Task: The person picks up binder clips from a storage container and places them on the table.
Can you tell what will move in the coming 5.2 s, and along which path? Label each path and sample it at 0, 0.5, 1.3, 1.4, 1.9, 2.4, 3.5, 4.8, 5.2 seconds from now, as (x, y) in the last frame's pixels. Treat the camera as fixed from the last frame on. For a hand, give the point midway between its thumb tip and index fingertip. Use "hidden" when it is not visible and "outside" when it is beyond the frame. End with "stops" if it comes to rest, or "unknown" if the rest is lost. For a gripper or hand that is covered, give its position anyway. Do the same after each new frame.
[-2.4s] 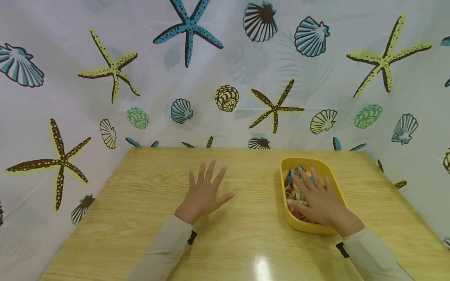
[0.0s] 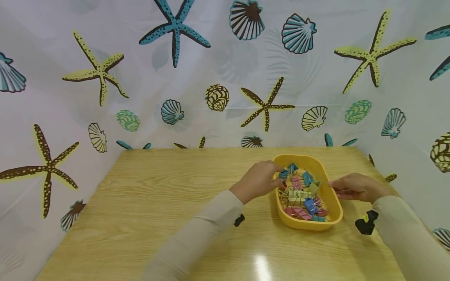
left hand: (282, 176) (304, 187) (306, 190) (306, 190) (305, 188) (306, 189) (302, 166) (257, 160) (253, 163)

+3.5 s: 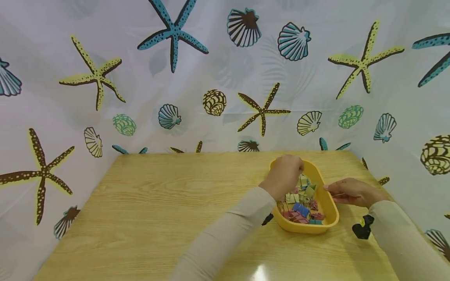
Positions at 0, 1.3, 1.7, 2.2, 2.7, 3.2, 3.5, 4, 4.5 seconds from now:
left hand: (299, 170) (254, 164) (250, 167) (249, 167) (250, 167) (250, 167) (252, 165) (267, 170) (291, 182)

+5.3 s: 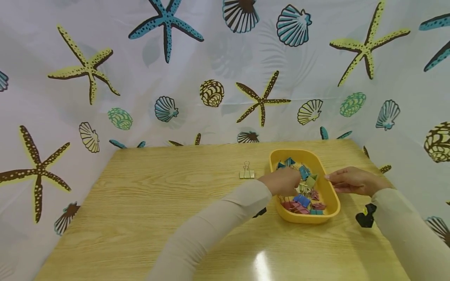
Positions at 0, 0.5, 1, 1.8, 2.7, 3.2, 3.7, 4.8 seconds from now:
large pink binder clip: (291, 206) (291, 206) (291, 206) (288, 202) (290, 199) (292, 197) (286, 193) (231, 179)
left hand: (293, 191) (292, 191) (289, 188) (289, 185) (291, 180) (294, 179) (288, 177) (235, 165)

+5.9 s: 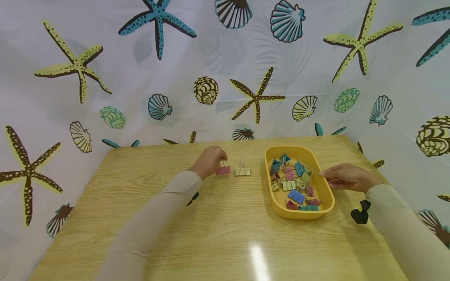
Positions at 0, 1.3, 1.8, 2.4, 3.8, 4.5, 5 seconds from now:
left hand: (227, 158) (230, 159) (231, 159) (254, 158) (309, 189) stops

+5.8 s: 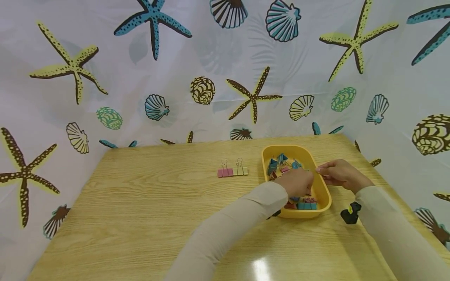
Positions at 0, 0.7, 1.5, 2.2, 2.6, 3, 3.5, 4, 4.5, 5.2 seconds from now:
large teal binder clip: (307, 206) (311, 197) (288, 182) (249, 172) (225, 172) (211, 173) (207, 174) (208, 173) stops
left hand: (306, 190) (308, 180) (287, 164) (252, 157) (228, 157) (215, 159) (212, 161) (213, 161) (215, 161) (214, 156)

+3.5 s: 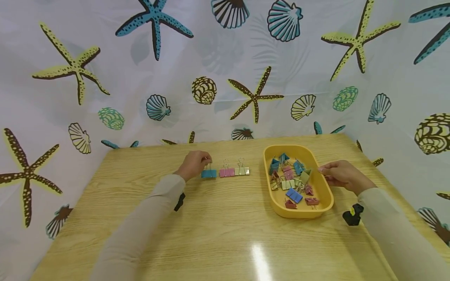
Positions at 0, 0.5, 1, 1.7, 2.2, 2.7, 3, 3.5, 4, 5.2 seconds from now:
left hand: (213, 161) (215, 161) (216, 161) (215, 156) (227, 148) (268, 158) (282, 164) (305, 168) (305, 169) (305, 181)

